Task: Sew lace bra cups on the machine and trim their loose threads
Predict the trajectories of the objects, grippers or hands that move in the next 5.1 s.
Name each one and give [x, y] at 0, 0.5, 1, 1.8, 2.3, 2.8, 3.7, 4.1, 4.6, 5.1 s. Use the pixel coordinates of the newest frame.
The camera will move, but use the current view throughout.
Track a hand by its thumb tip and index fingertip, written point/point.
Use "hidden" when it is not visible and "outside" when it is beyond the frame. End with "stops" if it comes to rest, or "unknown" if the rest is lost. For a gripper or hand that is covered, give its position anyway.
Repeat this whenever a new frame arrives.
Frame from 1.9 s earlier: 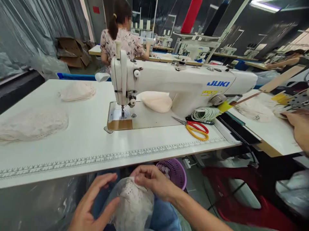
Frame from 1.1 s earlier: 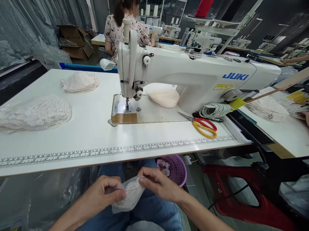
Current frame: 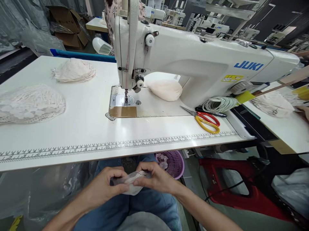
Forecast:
white lace bra cup: [131, 184] [135, 187] [133, 188] [131, 190] [129, 189] [128, 190] [126, 189] [128, 188] [128, 189] [125, 192]
left hand: [130, 186]/[128, 191] [128, 187]/[130, 193] [125, 194]/[127, 198] [127, 196]/[126, 196] [126, 190]/[126, 195] [130, 187]/[123, 191] [130, 187]/[122, 189] [128, 186]/[118, 187] [126, 191]/[123, 193] [124, 191]/[122, 195]
right hand: [133, 187]/[138, 181] [142, 181]/[138, 179] [140, 178]/[139, 177] [135, 186]/[135, 184] [133, 190]/[134, 184] [129, 190]/[131, 184] [130, 185]/[131, 184] [129, 175]/[131, 181] [130, 185]/[132, 183] [130, 193]/[129, 188]

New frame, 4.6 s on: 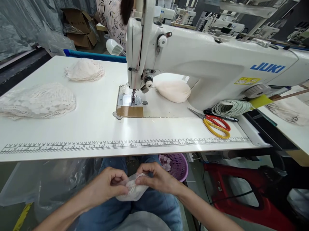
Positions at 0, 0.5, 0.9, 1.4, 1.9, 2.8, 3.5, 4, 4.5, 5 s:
white lace bra cup: [132, 188] [130, 191] [131, 189] [136, 177] [134, 182] [130, 190] [130, 193] [134, 187] [136, 184] [133, 187]
left hand: [131, 190]/[127, 192] [128, 190]/[127, 193] [125, 200]/[126, 198] unknown
right hand: [135, 184]/[136, 183] [135, 193]/[134, 187] [138, 185]/[138, 183] [138, 183]/[139, 177] [136, 188]/[138, 181] [129, 192]/[130, 188] [130, 195]/[132, 191] [137, 189]/[140, 182] [140, 180]/[141, 179] [138, 183]/[138, 182]

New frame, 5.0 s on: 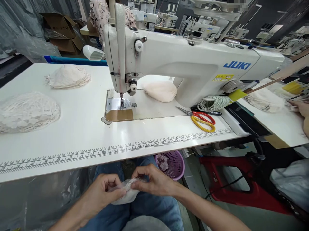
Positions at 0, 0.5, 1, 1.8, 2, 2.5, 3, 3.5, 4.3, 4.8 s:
white lace bra cup: [127, 192] [125, 198] [122, 206] [124, 200] [124, 200] [127, 200] [128, 199] [126, 200] [125, 200] [126, 204]
left hand: [128, 189]/[118, 195] [128, 196]/[118, 201] [123, 200]/[121, 207] [116, 210]/[120, 212] [119, 212]/[120, 211] [126, 202]/[121, 210] [127, 199]/[121, 206] [126, 201]/[117, 209] [126, 202]/[121, 209] [128, 205]/[120, 211]
right hand: [132, 188]/[132, 186] [126, 196]/[129, 192] [128, 203]/[127, 198] [132, 193]/[133, 191] [128, 197]/[130, 195] [127, 196]/[128, 196] [130, 201]/[130, 194] [127, 197]/[130, 195] [130, 202]/[133, 198] [129, 205]/[130, 201]

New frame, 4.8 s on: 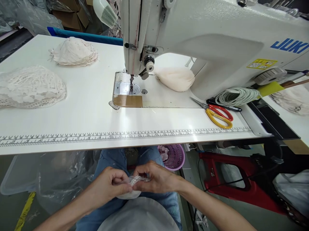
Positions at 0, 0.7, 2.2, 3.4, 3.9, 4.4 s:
white lace bra cup: [131, 188] [131, 187] [129, 196] hidden hidden [145, 185]
red and yellow handled scissors: [215, 113] [215, 113] [215, 113] [215, 113] [214, 112] [202, 134]

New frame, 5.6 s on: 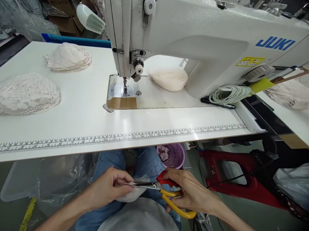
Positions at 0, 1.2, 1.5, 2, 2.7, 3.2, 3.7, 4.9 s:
white lace bra cup: [132, 191] [131, 188] [131, 187] [126, 193] [130, 192] [132, 190] [132, 189] [129, 194]
red and yellow handled scissors: [168, 191] [191, 155] [196, 117] stops
left hand: [137, 188]/[135, 192] [136, 183]/[136, 177] [133, 186]/[133, 186] [133, 184]/[129, 189] [137, 190]/[134, 190] [134, 190]/[135, 188] [138, 188]/[132, 192] [130, 188]/[128, 194]
right hand: [165, 212]/[163, 185] [186, 157]/[183, 148] [197, 119]/[191, 114] [123, 195]/[132, 185] [131, 195]/[137, 187] [132, 191]/[140, 186] [133, 191]/[140, 186] [133, 192]/[136, 188]

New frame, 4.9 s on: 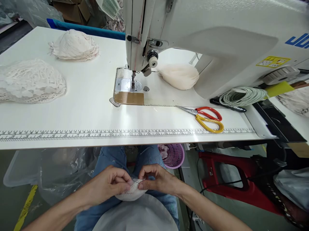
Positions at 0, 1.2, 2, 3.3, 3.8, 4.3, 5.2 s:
white lace bra cup: [133, 191] [134, 189] [133, 191] [136, 191] [138, 192] [138, 195] [137, 190]
red and yellow handled scissors: [204, 117] [204, 117] [204, 117] [203, 117] [208, 134] [169, 195] [166, 191]
left hand: [134, 185]/[131, 190] [135, 197]/[133, 195] [135, 193]/[134, 191] [143, 183]/[137, 186] [143, 189]/[143, 187] [139, 195]/[142, 196] [141, 185]/[139, 193]
right hand: [137, 189]/[140, 185] [134, 189]/[137, 189] [134, 194]/[136, 192] [218, 125]/[211, 117] [220, 140]/[211, 134] [168, 213]/[162, 181] [160, 208]/[163, 188]

